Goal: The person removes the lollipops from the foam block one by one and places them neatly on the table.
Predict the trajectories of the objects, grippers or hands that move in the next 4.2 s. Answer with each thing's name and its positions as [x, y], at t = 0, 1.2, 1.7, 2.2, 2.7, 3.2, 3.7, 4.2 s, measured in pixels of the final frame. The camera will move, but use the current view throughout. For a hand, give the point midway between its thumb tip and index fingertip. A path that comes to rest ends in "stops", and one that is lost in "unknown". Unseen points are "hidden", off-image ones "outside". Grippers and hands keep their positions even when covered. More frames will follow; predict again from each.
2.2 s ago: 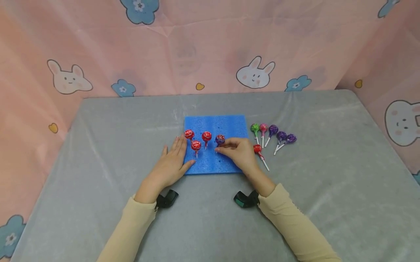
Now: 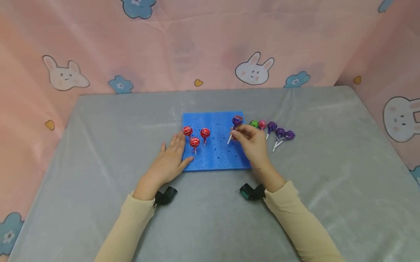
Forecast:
purple lollipop: [237, 122] [268, 138] [265, 143] stops
right hand: [238, 131] [274, 149] [273, 152] [273, 153] [273, 154] [276, 151] [271, 144] [248, 137]

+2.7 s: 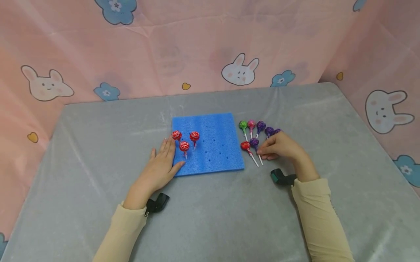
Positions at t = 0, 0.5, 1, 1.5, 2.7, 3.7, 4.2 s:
right hand: [263, 152] [266, 150] [261, 143] [237, 137] [204, 138] [201, 134] [202, 132]

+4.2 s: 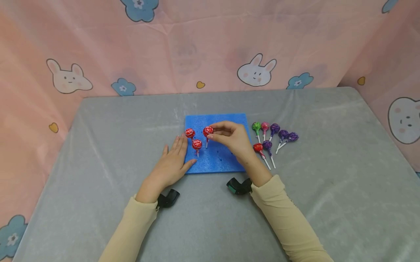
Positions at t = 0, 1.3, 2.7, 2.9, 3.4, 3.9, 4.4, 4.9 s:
red lollipop: [208, 132] [220, 123] [263, 124] [272, 129] [277, 143] [276, 146] stops
right hand: [215, 131] [228, 124] [271, 124] [279, 127] [284, 140] [284, 143] stops

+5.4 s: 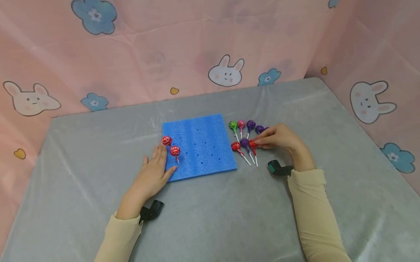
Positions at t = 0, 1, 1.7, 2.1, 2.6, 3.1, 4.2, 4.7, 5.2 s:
red lollipop: [175, 151] [175, 151] [175, 151] [175, 151] [175, 151] [175, 151] [201, 137] [238, 127] [258, 123]
right hand: [261, 141] [256, 125] [215, 128] [197, 142] [187, 150] [182, 151] [209, 137] [245, 128] [266, 121]

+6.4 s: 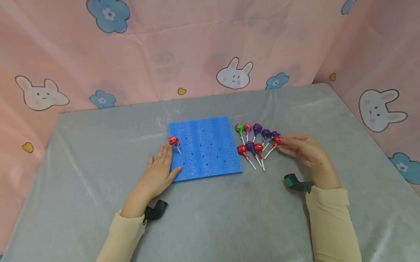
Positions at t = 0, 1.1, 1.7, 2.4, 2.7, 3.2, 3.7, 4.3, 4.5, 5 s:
right hand: [286, 138] [284, 142] [284, 143] [287, 140] [286, 135] [262, 129] [230, 128] [203, 133] [195, 135] [189, 140]

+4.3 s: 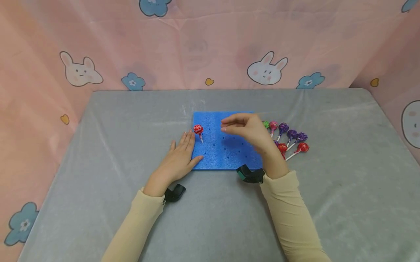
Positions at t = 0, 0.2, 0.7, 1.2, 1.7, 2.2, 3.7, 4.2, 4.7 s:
red lollipop: [198, 130] [198, 130] [198, 130] [198, 130] [198, 130] [201, 126] [288, 134] [293, 142] [293, 147]
right hand: [229, 126] [221, 127] [213, 131] [206, 136] [206, 137] [207, 134] [288, 144] [298, 152] [297, 157]

